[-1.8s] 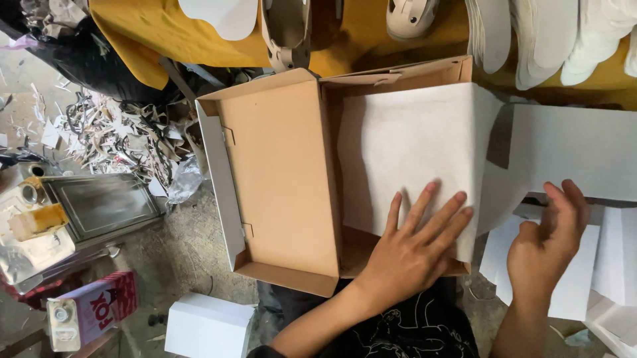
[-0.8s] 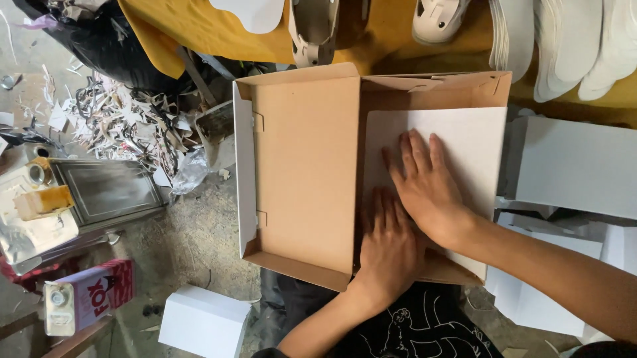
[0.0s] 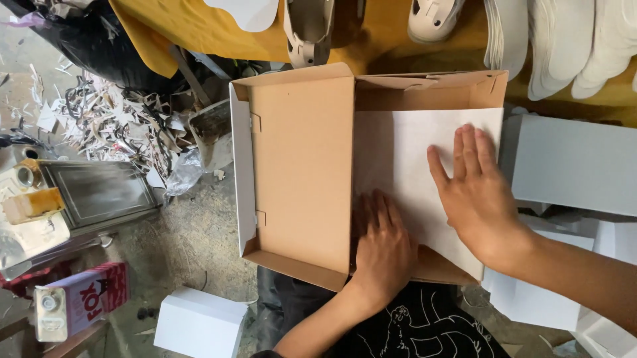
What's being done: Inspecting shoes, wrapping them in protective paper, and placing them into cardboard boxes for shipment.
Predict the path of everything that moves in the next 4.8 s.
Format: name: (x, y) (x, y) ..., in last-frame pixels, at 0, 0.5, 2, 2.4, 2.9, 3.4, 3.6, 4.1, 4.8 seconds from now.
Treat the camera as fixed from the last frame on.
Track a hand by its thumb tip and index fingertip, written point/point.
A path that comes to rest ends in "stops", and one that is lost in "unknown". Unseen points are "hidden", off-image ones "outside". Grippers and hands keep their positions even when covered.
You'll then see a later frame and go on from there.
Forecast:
white cardboard shoebox: (410, 179) (410, 179) (387, 197) (391, 206) (386, 197) (387, 193) (381, 199) stops
white wrapping paper sheet: (428, 179) (427, 182) (409, 198) (409, 198) (405, 192) (378, 187) (377, 192) (375, 192) (388, 193)
beige cut-out shoe: (434, 18) (434, 18) outside (562, 63) (601, 113) (423, 196) (431, 187) (429, 184) (442, 117)
left hand: (406, 234)/(386, 197) (421, 240)/(400, 204) (404, 289)/(410, 282) (429, 309)/(428, 273) (436, 296)/(409, 246) (439, 280)/(410, 233) (434, 290)/(405, 235) (427, 295)/(401, 238) (431, 296)/(417, 237)
right hand: (449, 211)/(431, 149) (437, 195)/(423, 145) (485, 9)/outside outside outside/(612, 77) (443, 183)/(458, 137) (439, 174)/(464, 136) (445, 185)/(426, 144) (506, 184)/(512, 156)

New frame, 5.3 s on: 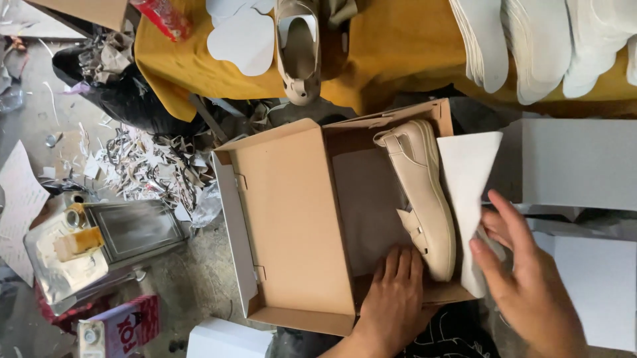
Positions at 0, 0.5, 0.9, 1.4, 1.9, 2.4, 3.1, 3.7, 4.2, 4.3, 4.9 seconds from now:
white wrapping paper sheet: (468, 199) (434, 212) (413, 200) (406, 213) (402, 202) (419, 211) stops
beige cut-out shoe: (298, 45) (298, 45) (298, 45) (298, 45) (298, 45) (294, 17) (394, 180) (363, 199) (365, 200) (366, 201) (377, 219)
left hand: (441, 308)/(416, 248) (438, 306)/(415, 250) (430, 300)/(418, 251) (441, 329)/(411, 278) (420, 315)/(405, 317) (349, 286)/(357, 277) (321, 243)/(297, 172) (359, 220)/(328, 177) (376, 224)/(336, 189) (382, 232)/(338, 191) (197, 273)/(233, 248)
right hand: (474, 245)/(486, 198) (478, 242)/(514, 197) (407, 266)/(405, 247) (401, 242)/(394, 223) (385, 213)/(381, 195) (283, 89)/(296, 73) (463, 268)/(452, 266) (399, 274)/(384, 231) (391, 266)/(384, 223) (391, 267)/(385, 229) (505, 226)/(504, 210)

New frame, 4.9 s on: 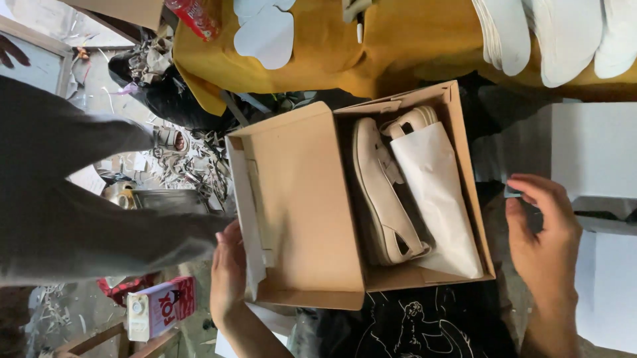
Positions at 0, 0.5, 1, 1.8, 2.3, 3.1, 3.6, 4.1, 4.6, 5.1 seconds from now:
white cardboard shoebox: (393, 192) (414, 191) (420, 183) (411, 184) (417, 184) (372, 122) (428, 149) (419, 158) (421, 171) (403, 184)
left hand: (216, 234)/(250, 217) (400, 256)/(406, 214) (417, 126)/(400, 79) (423, 126)/(405, 80) (415, 123)/(399, 85) (290, 172)/(297, 149) (308, 147)/(296, 120) (386, 97)/(370, 70) (331, 110)/(324, 95) (306, 114)/(315, 108)
right hand: (512, 200)/(511, 184) (509, 210)/(497, 190) (475, 115)/(480, 85) (459, 152)/(456, 124) (478, 238)/(462, 202) (446, 119)/(415, 119) (495, 105)/(472, 71) (437, 118)/(443, 78) (511, 144)/(492, 138) (508, 167)/(478, 150)

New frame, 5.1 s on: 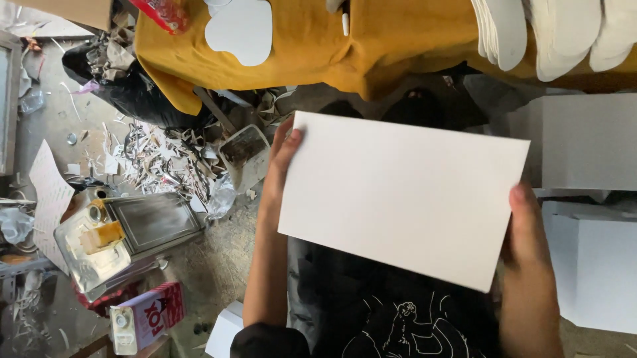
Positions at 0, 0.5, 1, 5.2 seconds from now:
white cardboard shoebox: (401, 199) (329, 238) (418, 161) (262, 247)
left hand: (296, 136)/(303, 121) (290, 144)/(305, 125) (256, 159)/(282, 132) (232, 230)/(217, 239)
right hand: (517, 189)/(480, 164) (414, 290)/(449, 191) (515, 167)/(518, 154) outside

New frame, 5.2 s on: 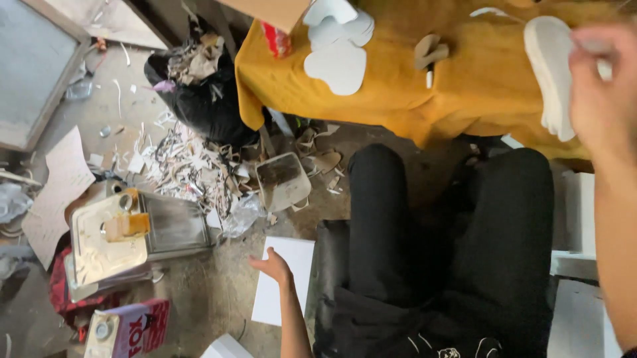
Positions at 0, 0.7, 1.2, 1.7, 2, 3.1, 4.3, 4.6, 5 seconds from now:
white, taupe and navy sneaker: hidden outside (501, 110) (470, 52) (469, 60) (458, 268) (553, 220) stops
white, taupe and navy sneaker: hidden outside (601, 78) (532, 42) (528, 46) (553, 62) stops
folded beige rubber strip: (429, 51) (429, 51) (429, 51) (429, 51) (429, 51) (429, 51) (514, 188) (520, 192) (523, 194)
left hand: (268, 250)/(249, 257) (440, 184)/(435, 165) (442, 191)/(441, 181) (444, 189)/(435, 173) (447, 187)/(438, 173) (457, 239)/(451, 234) (500, 208)/(486, 184) (497, 212)/(495, 202) (494, 219)/(486, 206)

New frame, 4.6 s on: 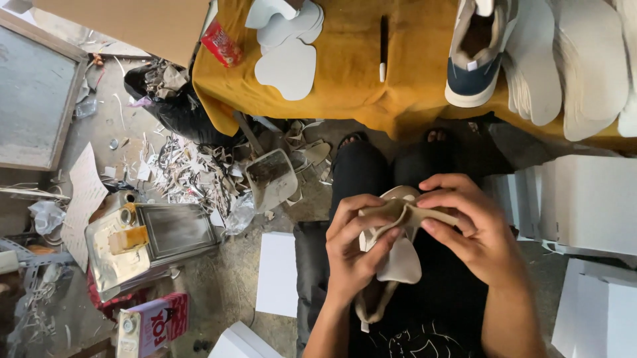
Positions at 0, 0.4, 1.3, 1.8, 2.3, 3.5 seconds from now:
folded beige rubber strip: (403, 214) (406, 215) (403, 213) (390, 206) (399, 223) (407, 250)
left hand: (397, 229)/(392, 219) (398, 235)/(388, 222) (383, 224)/(388, 223) (372, 216)/(374, 210) (374, 238)/(342, 220) (406, 261)/(393, 252)
right hand: (426, 224)/(420, 207) (435, 217)/(428, 214) (428, 210)/(420, 207) (414, 213)/(411, 208) (427, 213)/(432, 202) (408, 242)/(433, 242)

